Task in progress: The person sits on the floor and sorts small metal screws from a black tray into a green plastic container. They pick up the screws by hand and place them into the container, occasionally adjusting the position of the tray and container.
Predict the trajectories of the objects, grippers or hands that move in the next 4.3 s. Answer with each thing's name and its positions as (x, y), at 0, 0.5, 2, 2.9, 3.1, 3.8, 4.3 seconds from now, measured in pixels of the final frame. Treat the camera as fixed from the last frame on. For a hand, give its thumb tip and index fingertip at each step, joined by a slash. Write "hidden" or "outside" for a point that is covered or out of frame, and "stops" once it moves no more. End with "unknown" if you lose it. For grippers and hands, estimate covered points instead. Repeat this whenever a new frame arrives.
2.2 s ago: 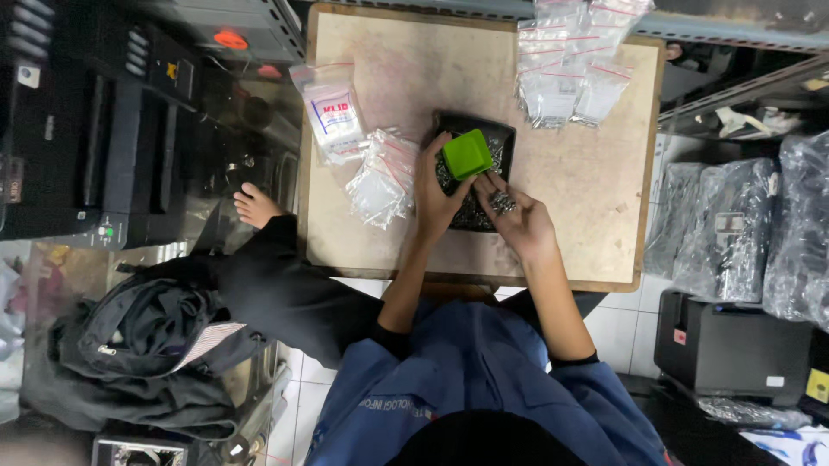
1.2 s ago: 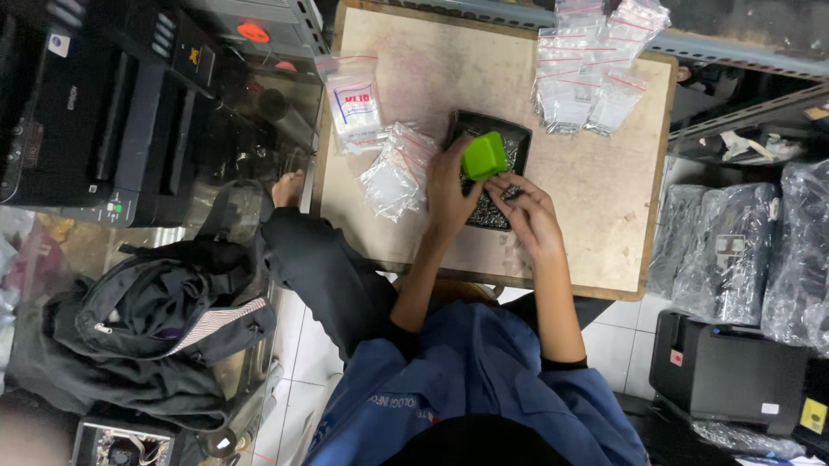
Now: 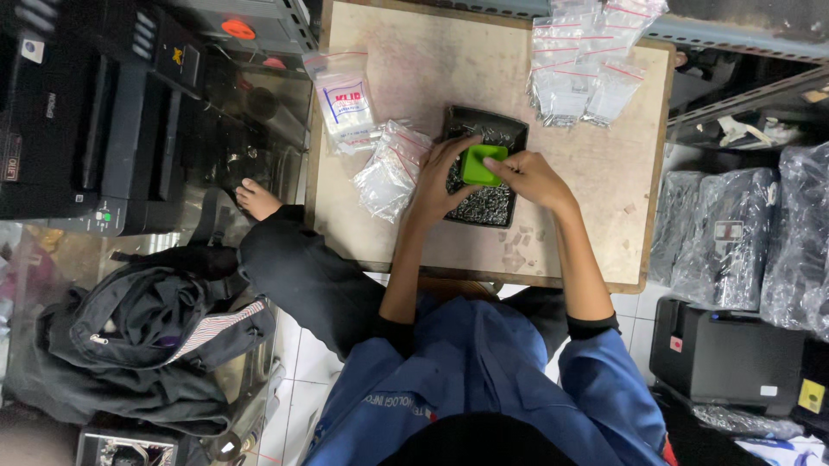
right hand: (488, 166)/(512, 191) (489, 159)/(504, 184) (507, 161)/(498, 162) (505, 152)/(494, 153) (506, 150)/(495, 153) (503, 150)/(492, 150) (503, 149)/(492, 157)

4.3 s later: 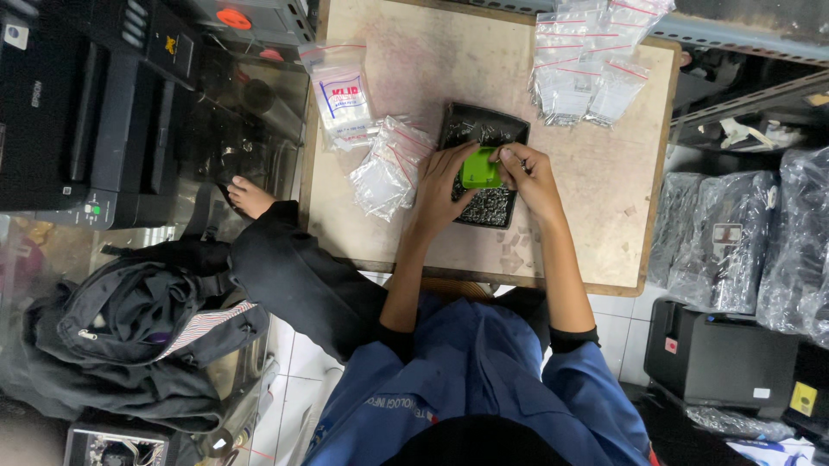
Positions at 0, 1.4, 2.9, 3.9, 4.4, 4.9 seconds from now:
right hand: (504, 150)/(493, 157) (488, 164)/(503, 194) (506, 153)/(497, 169) (507, 146)/(503, 169) (502, 150)/(498, 163) (508, 146)/(496, 160)

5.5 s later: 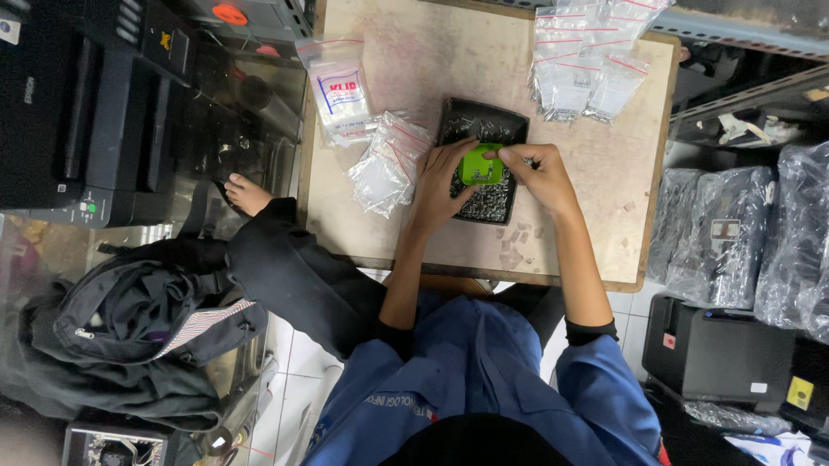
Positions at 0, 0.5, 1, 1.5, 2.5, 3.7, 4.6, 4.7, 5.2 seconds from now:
green plastic container: (482, 164) (480, 158) (476, 145) (474, 146) (474, 145) (475, 145) (472, 140) (473, 141) (477, 147)
left hand: (479, 184)/(478, 142) (481, 177)/(475, 137) (475, 166)/(469, 125) (473, 169)/(468, 125) (477, 165)/(472, 123) (478, 162)/(471, 122) (475, 157)/(464, 118) (475, 157)/(464, 118) (477, 168)/(472, 127)
right hand: (500, 151)/(492, 153) (499, 149)/(493, 165) (465, 201)/(466, 181) (461, 189)/(463, 186) (504, 148)/(508, 140) (502, 149)/(505, 144) (479, 182)/(483, 173) (481, 177)/(490, 165) (493, 148)/(503, 146)

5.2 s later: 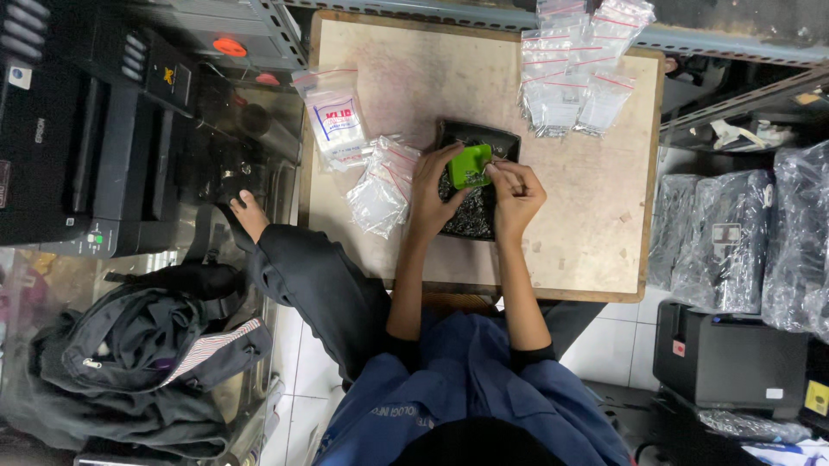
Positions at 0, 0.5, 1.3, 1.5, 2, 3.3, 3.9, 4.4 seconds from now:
right hand: (487, 167)/(495, 164) (487, 166)/(496, 162) (489, 168)/(490, 160) (490, 168)/(489, 159) (486, 167)/(488, 155) (479, 169)/(486, 160) (481, 169)/(488, 158) (464, 211)/(467, 204)

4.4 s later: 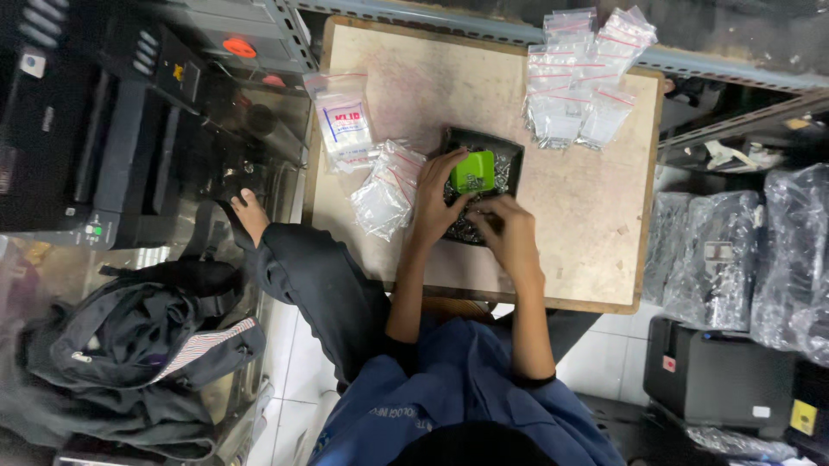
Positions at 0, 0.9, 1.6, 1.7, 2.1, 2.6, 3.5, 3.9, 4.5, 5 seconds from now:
right hand: (467, 216)/(470, 209) (486, 173)/(494, 166) (478, 176)/(490, 162) (478, 175)/(494, 161) (481, 178)/(494, 166) (484, 177)/(491, 169) (473, 224)/(468, 213) (481, 211)/(479, 201) (488, 185)/(488, 181) (486, 184)/(498, 164)

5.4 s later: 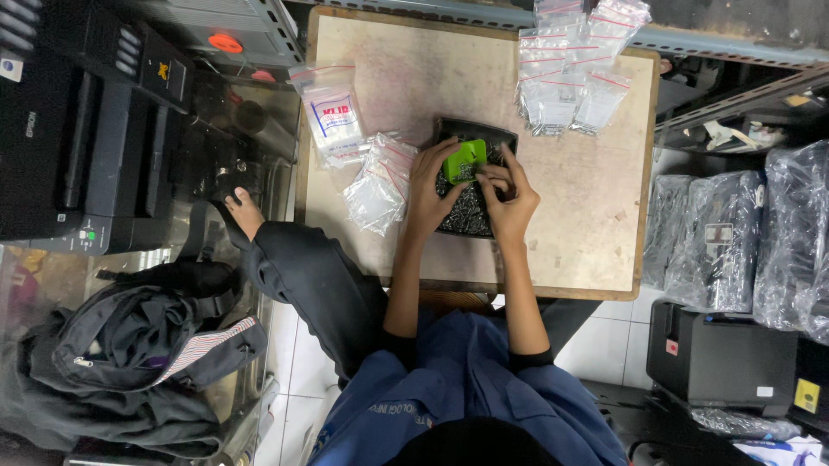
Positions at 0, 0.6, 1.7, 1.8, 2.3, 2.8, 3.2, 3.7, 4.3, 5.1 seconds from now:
green plastic container: (464, 160) (464, 161) (470, 165) (470, 165) (465, 158) (464, 160) (465, 162) (466, 162) (473, 172) (473, 180)
left hand: (470, 178)/(462, 143) (469, 178)/(461, 142) (472, 183)/(466, 146) (472, 182)/(466, 145) (468, 176)/(457, 140) (469, 177)/(458, 142) (468, 178)/(459, 143) (468, 178)/(460, 143) (477, 190)/(472, 150) (406, 215)/(376, 164)
right hand: (478, 175)/(502, 144) (486, 172)/(507, 149) (478, 176)/(490, 163) (478, 174)/(489, 165) (459, 217)/(456, 209) (483, 179)/(488, 169) (482, 169)/(487, 160) (482, 174)/(487, 165) (471, 201)/(489, 144) (455, 203)/(490, 166)

